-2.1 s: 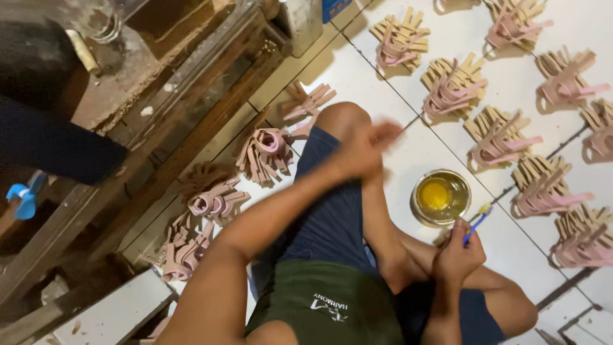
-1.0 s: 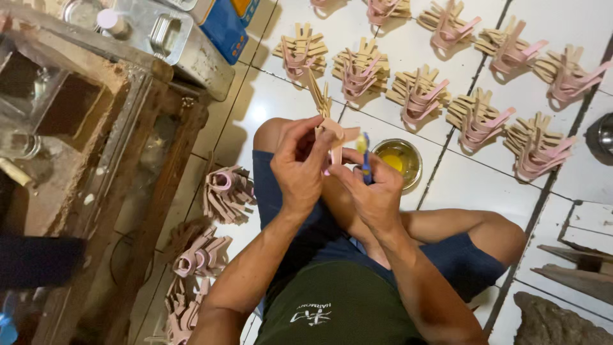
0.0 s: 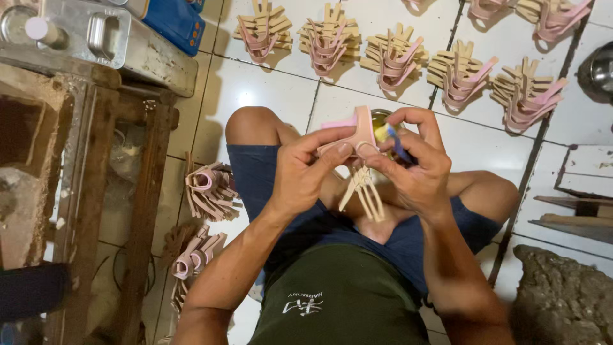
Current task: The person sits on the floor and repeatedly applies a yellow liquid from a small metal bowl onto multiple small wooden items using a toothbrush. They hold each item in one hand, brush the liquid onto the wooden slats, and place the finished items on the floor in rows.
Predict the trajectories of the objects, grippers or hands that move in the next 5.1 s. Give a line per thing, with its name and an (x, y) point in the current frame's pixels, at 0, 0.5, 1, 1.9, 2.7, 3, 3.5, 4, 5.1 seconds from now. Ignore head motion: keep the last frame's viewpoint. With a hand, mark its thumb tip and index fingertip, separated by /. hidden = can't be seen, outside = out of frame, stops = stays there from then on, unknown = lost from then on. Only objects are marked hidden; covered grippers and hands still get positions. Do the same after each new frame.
blue toothbrush: (395, 142) (387, 148) (392, 134) (456, 137) (385, 142) (397, 144) (449, 168) (426, 170) (434, 154)
pink sandal upper with tan slat-like straps: (360, 158) (349, 170) (367, 154) (364, 169) (311, 169) (304, 173) (365, 195) (360, 205) (379, 204)
left hand: (344, 150)/(352, 131) (345, 162)/(347, 141) (332, 150)/(323, 124) (343, 167)/(345, 147) (293, 163)/(291, 147) (279, 158)/(287, 151) (366, 157)/(376, 145) (365, 165)/(378, 148) (374, 216)/(392, 200)
right hand: (365, 160)/(379, 144) (357, 173)/(374, 154) (370, 154)/(377, 142) (396, 162)/(403, 148) (386, 143)/(385, 135) (408, 154)/(403, 144) (457, 186)/(460, 169) (437, 183)/(435, 165) (410, 179)/(414, 171)

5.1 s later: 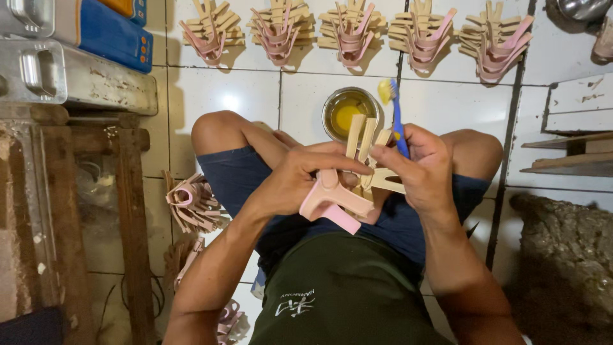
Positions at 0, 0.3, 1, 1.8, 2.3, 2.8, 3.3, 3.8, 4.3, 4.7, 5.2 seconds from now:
blue toothbrush: (397, 117) (445, 103) (412, 109) (399, 128) (386, 137) (406, 139) (406, 141) (395, 148) (415, 115) (398, 134) (408, 130)
pink sandal upper with tan slat-like straps: (351, 180) (341, 164) (348, 165) (343, 161) (350, 181) (340, 153) (344, 162) (341, 163) (350, 165) (355, 187) (353, 183)
left hand: (346, 193)/(360, 173) (340, 170)/(331, 127) (324, 181)/(328, 174) (338, 168)/(338, 162) (349, 184)/(354, 178) (334, 159)/(338, 148) (336, 166)/(340, 155) (335, 166)/(339, 151) (342, 175)/(348, 167) (349, 186)/(356, 180) (353, 194)/(360, 179)
right hand: (378, 148)/(380, 138) (420, 126)/(414, 121) (386, 142)/(382, 143) (377, 148)/(375, 142) (361, 164)/(369, 155) (371, 165)/(377, 140) (373, 166)/(381, 159) (367, 167)/(373, 160) (394, 143)/(385, 129) (372, 166)/(370, 163) (374, 159)/(371, 156)

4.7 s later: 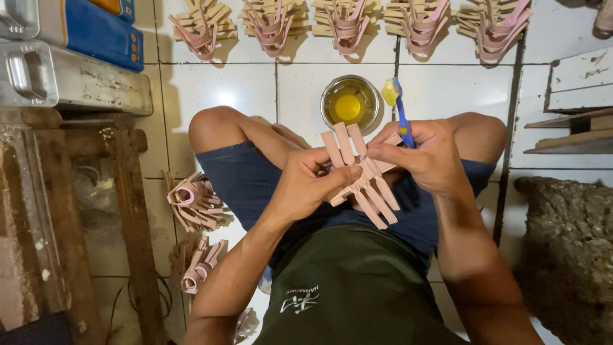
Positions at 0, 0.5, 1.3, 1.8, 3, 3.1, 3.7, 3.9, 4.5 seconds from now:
blue toothbrush: (401, 115) (411, 110) (427, 84) (436, 100) (436, 107) (436, 105) (424, 107) (427, 110) (435, 94)
pink sandal upper with tan slat-like straps: (359, 172) (358, 169) (370, 153) (344, 145) (355, 145) (353, 146) (352, 144) (352, 146) (353, 139)
left hand: (353, 172)/(361, 165) (359, 179)/(364, 164) (332, 175)/(346, 159) (318, 156)/(324, 131) (351, 158)/(343, 130) (351, 155)/(343, 133) (346, 141)/(348, 125) (351, 144)/(352, 123) (343, 153)/(342, 124)
right hand: (376, 150)/(374, 147) (378, 143)/(374, 140) (394, 124)/(388, 126) (408, 136)/(400, 112) (387, 133)/(390, 125) (387, 134)/(389, 127) (381, 137)/(382, 131) (381, 136)/(383, 130) (391, 127)/(391, 121)

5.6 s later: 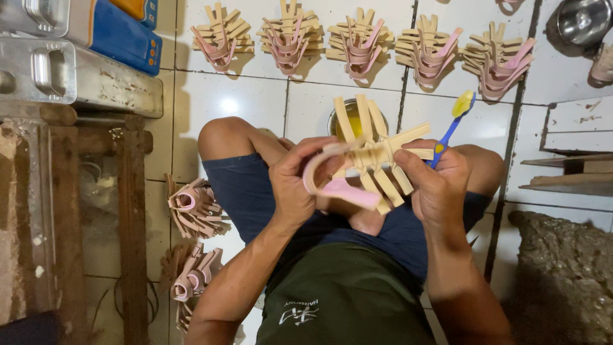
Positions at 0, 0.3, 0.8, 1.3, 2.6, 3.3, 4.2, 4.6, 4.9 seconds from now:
blue toothbrush: (450, 130) (488, 133) (402, 156) (414, 113) (401, 162) (435, 154) (427, 148) (418, 147) (408, 165)
pink sandal upper with tan slat-like straps: (362, 159) (350, 177) (346, 194) (348, 196) (347, 213) (350, 210) (354, 214) (349, 207) (342, 212)
left hand: (338, 161)/(332, 137) (330, 158)/(329, 136) (327, 169)/(338, 142) (334, 176)/(340, 145) (327, 231)/(368, 192) (340, 231)/(368, 196) (344, 235)/(373, 199) (342, 229)/(371, 190) (329, 230)/(368, 195)
right hand: (400, 156)/(403, 150) (507, 144)/(462, 123) (417, 174)/(409, 153) (425, 137)/(424, 118) (419, 168)/(416, 152) (416, 179)/(412, 160) (403, 173)/(402, 161) (412, 165)/(405, 150) (433, 175)/(425, 158)

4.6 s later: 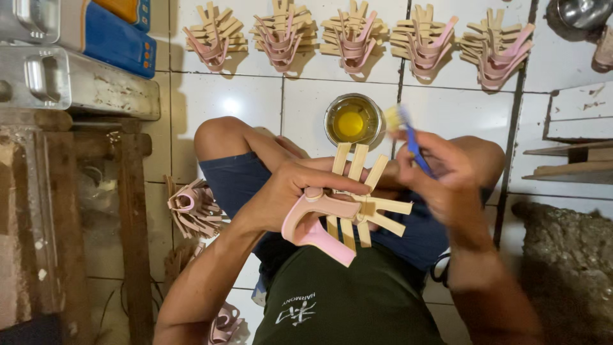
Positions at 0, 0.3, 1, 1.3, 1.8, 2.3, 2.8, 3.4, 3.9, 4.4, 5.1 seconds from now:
blue toothbrush: (412, 142) (402, 161) (405, 157) (413, 135) (452, 135) (413, 155) (406, 140) (408, 159) (406, 160) (409, 128) (397, 157)
pink sandal upper with tan slat-like straps: (343, 205) (336, 210) (333, 200) (337, 202) (359, 179) (335, 186) (338, 191) (333, 186) (320, 169) (316, 168) (315, 157)
left hand: (337, 227)/(364, 187) (324, 228)/(361, 192) (325, 224)/(353, 177) (328, 224)/(353, 179) (311, 178)/(323, 141) (350, 188)/(354, 159) (348, 192)/(356, 157) (341, 184)/(350, 156) (322, 159)/(329, 132) (315, 157)/(329, 133) (323, 152)/(333, 132)
right hand: (406, 160)/(399, 145) (427, 169)/(419, 153) (429, 167)/(423, 152) (436, 151)/(437, 137) (407, 159)/(409, 159) (420, 167)/(412, 144) (421, 151)/(415, 135) (417, 163)/(409, 145) (412, 166)/(410, 150) (422, 150)/(421, 135) (405, 165)/(406, 151)

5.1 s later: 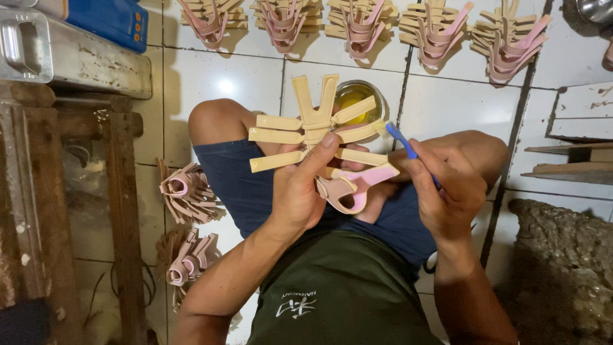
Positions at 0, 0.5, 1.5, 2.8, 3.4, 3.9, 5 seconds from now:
blue toothbrush: (406, 147) (453, 123) (439, 137) (392, 154) (398, 176) (341, 148) outside
pink sandal upper with tan slat-like straps: (321, 144) (312, 137) (313, 136) (299, 139) (325, 117) (301, 96) (197, 7)
left hand: (330, 138)/(340, 117) (315, 132)/(324, 105) (323, 141)/(332, 120) (344, 154)/(328, 153) (340, 119)/(354, 116) (307, 90)/(333, 91) (263, 92)/(257, 111)
right hand: (413, 156)/(416, 141) (452, 146)/(450, 131) (448, 157)/(443, 147) (412, 171)/(410, 159) (389, 170)/(396, 151) (343, 150)/(331, 133) outside

